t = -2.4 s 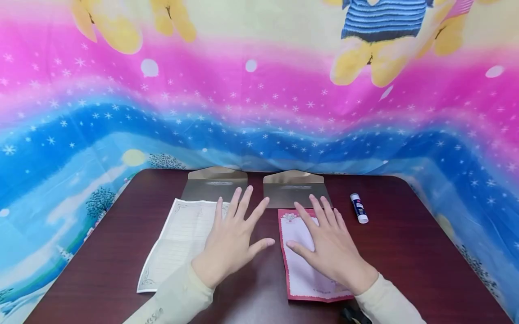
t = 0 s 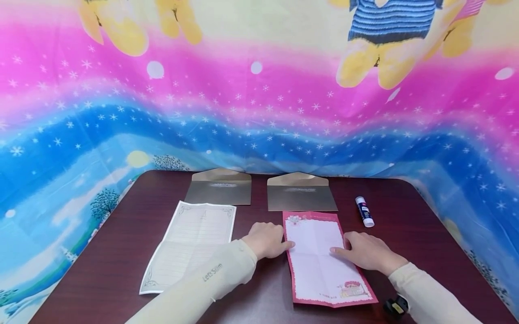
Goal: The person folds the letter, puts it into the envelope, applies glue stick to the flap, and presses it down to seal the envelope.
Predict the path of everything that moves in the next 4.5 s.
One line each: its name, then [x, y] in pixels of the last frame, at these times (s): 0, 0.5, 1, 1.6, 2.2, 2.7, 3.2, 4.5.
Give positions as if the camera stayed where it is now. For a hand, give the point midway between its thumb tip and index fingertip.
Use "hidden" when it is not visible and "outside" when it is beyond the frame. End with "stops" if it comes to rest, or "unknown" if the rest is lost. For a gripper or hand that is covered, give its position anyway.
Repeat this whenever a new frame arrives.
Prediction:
red-bordered letter paper: [322, 255] [321, 255] [320, 253] [324, 250] [312, 241] [299, 234] [294, 227] [296, 238]
left hand: [288, 248] [292, 248] [294, 247] [294, 247] [287, 234] [273, 226] [266, 222] [263, 224]
right hand: [342, 255] [344, 256] [346, 247] [352, 238] [336, 236] [323, 230] [319, 226] [324, 221]

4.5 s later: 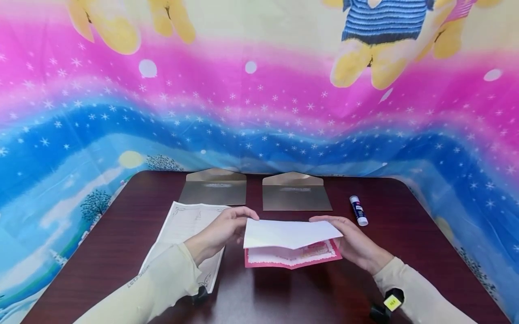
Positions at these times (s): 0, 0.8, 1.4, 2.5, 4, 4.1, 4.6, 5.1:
red-bordered letter paper: [291, 238] [287, 256] [290, 263] [276, 230] [282, 228] [282, 226] [285, 239] [288, 250]
left hand: [258, 224] [257, 233] [279, 248] [262, 227] [263, 228] [263, 227] [265, 228] [270, 238]
right hand: [319, 220] [311, 225] [295, 223] [313, 218] [300, 227] [301, 227] [306, 226] [302, 231]

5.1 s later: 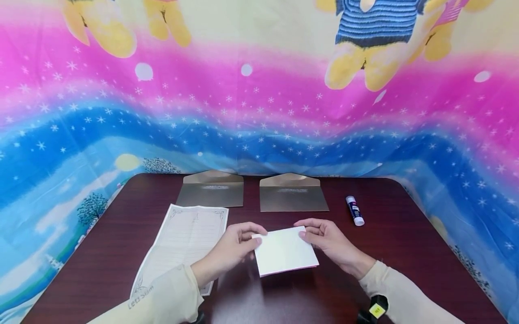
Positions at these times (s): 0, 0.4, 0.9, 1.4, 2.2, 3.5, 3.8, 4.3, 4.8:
red-bordered letter paper: [285, 250] [282, 275] [281, 273] [295, 254] [287, 268] [286, 238] [281, 225] [279, 209] [296, 209]
left hand: [267, 239] [280, 252] [277, 251] [269, 254] [271, 250] [266, 256] [265, 246] [270, 235] [279, 236]
right hand: [299, 231] [289, 241] [287, 236] [302, 223] [281, 247] [302, 219] [307, 213] [288, 224] [302, 219]

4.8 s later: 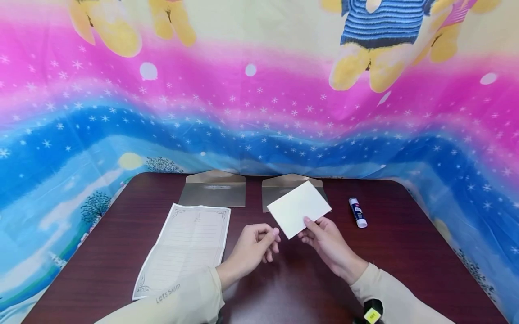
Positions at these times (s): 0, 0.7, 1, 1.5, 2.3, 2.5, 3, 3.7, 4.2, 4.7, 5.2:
red-bordered letter paper: [299, 210] [318, 202] [319, 202] [315, 202] [316, 202] [318, 203] [319, 202] [319, 204] [315, 210] [313, 217] [299, 229]
gold envelope: [285, 190] [285, 190] [285, 190] [282, 192] [286, 200] [287, 203] [293, 212] [293, 220] [277, 224] [274, 226] hidden
left hand: [281, 237] [273, 210] [268, 207] [269, 203] [271, 209] [271, 212] [271, 208] [276, 204] [264, 205] [262, 214] [259, 211]
right hand: [305, 220] [324, 211] [323, 211] [320, 211] [321, 212] [322, 212] [324, 211] [324, 214] [322, 217] [321, 223] [309, 229]

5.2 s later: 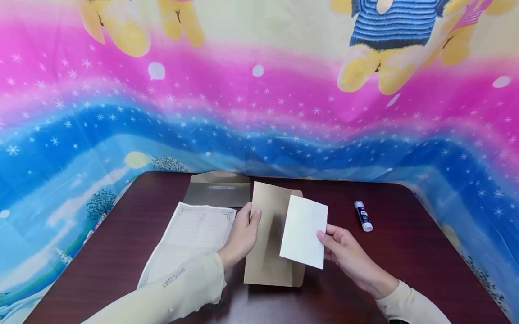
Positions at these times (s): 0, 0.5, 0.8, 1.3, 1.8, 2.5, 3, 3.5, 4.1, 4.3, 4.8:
red-bordered letter paper: [304, 231] [303, 233] [305, 235] [304, 237] [306, 237] [302, 241] [301, 242] hidden hidden hidden hidden
gold envelope: [274, 235] [273, 232] [274, 231] [273, 234] [277, 235] [281, 240] [285, 240] [285, 243] [289, 241] [291, 240] [286, 236]
left hand: [264, 212] [261, 207] [260, 205] [261, 208] [264, 209] [268, 219] [273, 218] [273, 218] [277, 220] [282, 229] [281, 231]
right hand: [314, 231] [314, 231] [316, 233] [314, 235] [311, 234] [302, 240] [297, 239] [294, 235] [298, 234] [302, 233] [300, 225]

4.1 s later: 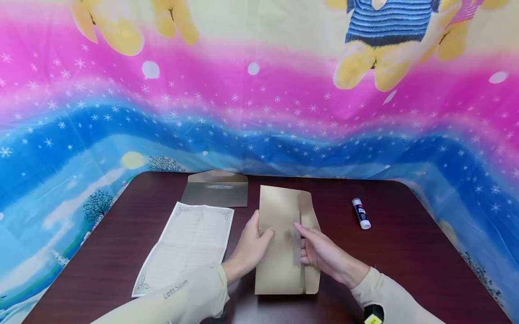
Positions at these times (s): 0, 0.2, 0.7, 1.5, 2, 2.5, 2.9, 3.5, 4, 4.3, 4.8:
gold envelope: [286, 240] [288, 239] [283, 235] [274, 218] [271, 205] [279, 207] [283, 211] [285, 225] [286, 234] [287, 236] [286, 238]
left hand: [274, 219] [279, 228] [278, 230] [267, 217] [264, 212] [249, 208] [243, 219] [248, 236] [250, 246] stops
right hand: [295, 233] [299, 231] [297, 224] [315, 222] [312, 226] [311, 232] [325, 231] [326, 240] [326, 247] [328, 251] [327, 252]

